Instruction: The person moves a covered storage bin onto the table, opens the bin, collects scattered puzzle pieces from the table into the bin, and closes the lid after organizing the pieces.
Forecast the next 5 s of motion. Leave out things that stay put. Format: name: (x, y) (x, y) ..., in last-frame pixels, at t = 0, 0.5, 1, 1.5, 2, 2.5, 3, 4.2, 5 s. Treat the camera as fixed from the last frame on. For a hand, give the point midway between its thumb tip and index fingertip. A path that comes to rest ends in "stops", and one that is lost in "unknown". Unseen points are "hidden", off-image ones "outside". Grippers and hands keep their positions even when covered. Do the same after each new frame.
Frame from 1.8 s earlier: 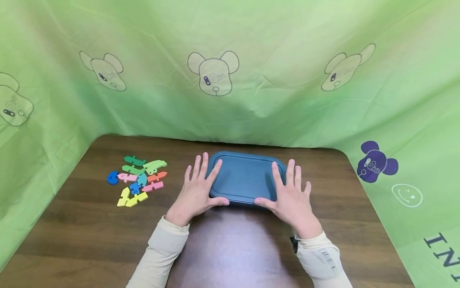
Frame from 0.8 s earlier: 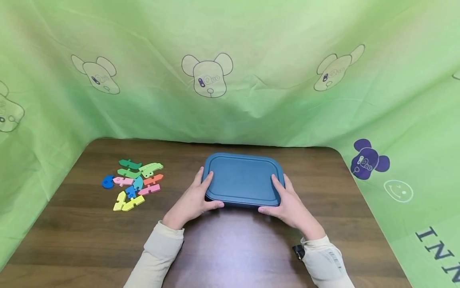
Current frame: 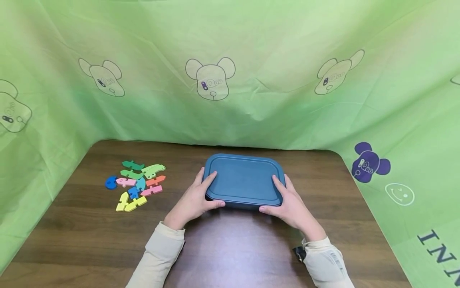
blue plastic bin lid: (244, 179) (248, 178) (259, 177) (273, 179) (295, 184) (320, 189) (341, 196) (324, 197) (316, 192)
left hand: (232, 186) (235, 185) (246, 185) (260, 187) (281, 191) (306, 196) (327, 201) (316, 204) (304, 201)

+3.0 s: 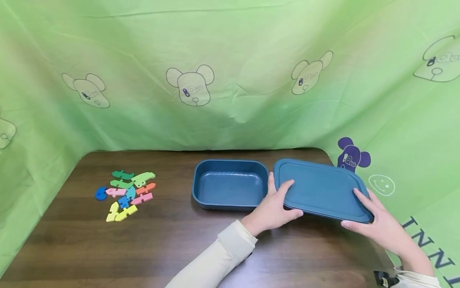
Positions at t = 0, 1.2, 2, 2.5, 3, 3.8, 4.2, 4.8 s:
blue plastic bin lid: (321, 190) (308, 192) (301, 188) stops
left hand: (310, 195) (302, 200) (291, 198) (301, 207) (285, 202) (220, 184) (212, 180) (205, 180)
right hand: (361, 203) (344, 204) (337, 200) (337, 198) (314, 189) (266, 182) (258, 179) (257, 178)

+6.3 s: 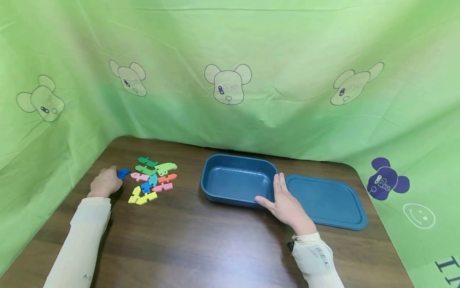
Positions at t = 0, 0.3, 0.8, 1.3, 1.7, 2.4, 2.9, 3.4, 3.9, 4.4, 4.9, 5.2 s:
dark blue puzzle piece: (123, 173) (123, 171) (123, 173) (132, 163) (150, 158) (173, 156) (188, 156) (199, 158) (210, 159) (216, 158) (217, 159) (220, 168)
left hand: (132, 176) (131, 175) (129, 178) (140, 165) (158, 160) (181, 158) (196, 158) (207, 160) (218, 162) (224, 161) stops

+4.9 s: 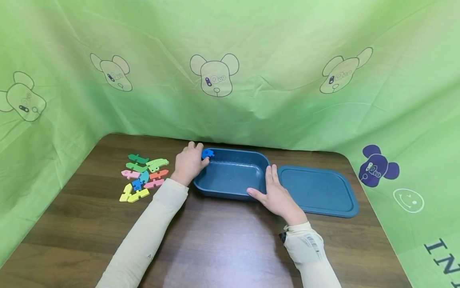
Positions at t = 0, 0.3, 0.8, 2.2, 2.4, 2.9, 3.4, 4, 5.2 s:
dark blue puzzle piece: (208, 154) (211, 163) (210, 176) stops
light pink puzzle piece: (131, 174) (131, 174) (131, 174) (131, 174) (130, 175) (131, 176) (133, 167) (156, 159) (198, 153)
left hand: (217, 153) (217, 153) (211, 156) (134, 172) (137, 173) (139, 176) (141, 169) (164, 161) (205, 154)

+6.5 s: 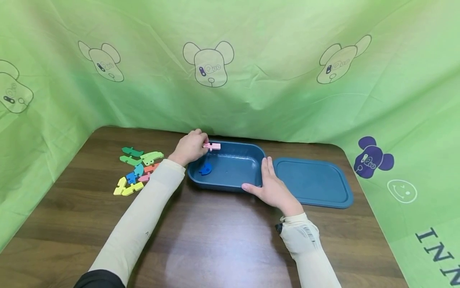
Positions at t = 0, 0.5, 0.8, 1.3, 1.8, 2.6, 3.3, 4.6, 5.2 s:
light pink puzzle piece: (212, 146) (213, 146) (214, 146) (215, 146) (213, 162) stops
orange puzzle piece: (151, 168) (151, 168) (151, 168) (151, 168) (151, 168) (151, 168) (152, 166) (169, 156) (192, 149)
left hand: (219, 146) (219, 146) (220, 146) (221, 146) (220, 148) (167, 149) (158, 166) (178, 159) (200, 151)

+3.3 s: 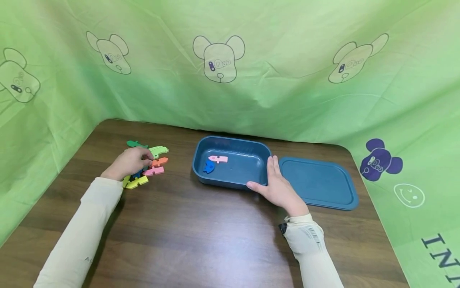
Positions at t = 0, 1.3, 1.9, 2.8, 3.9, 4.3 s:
orange puzzle piece: (159, 162) (176, 152) (199, 145) (215, 147) (239, 147) hidden
left hand: (163, 161) (183, 155) (206, 148) (220, 148) (244, 150) unknown

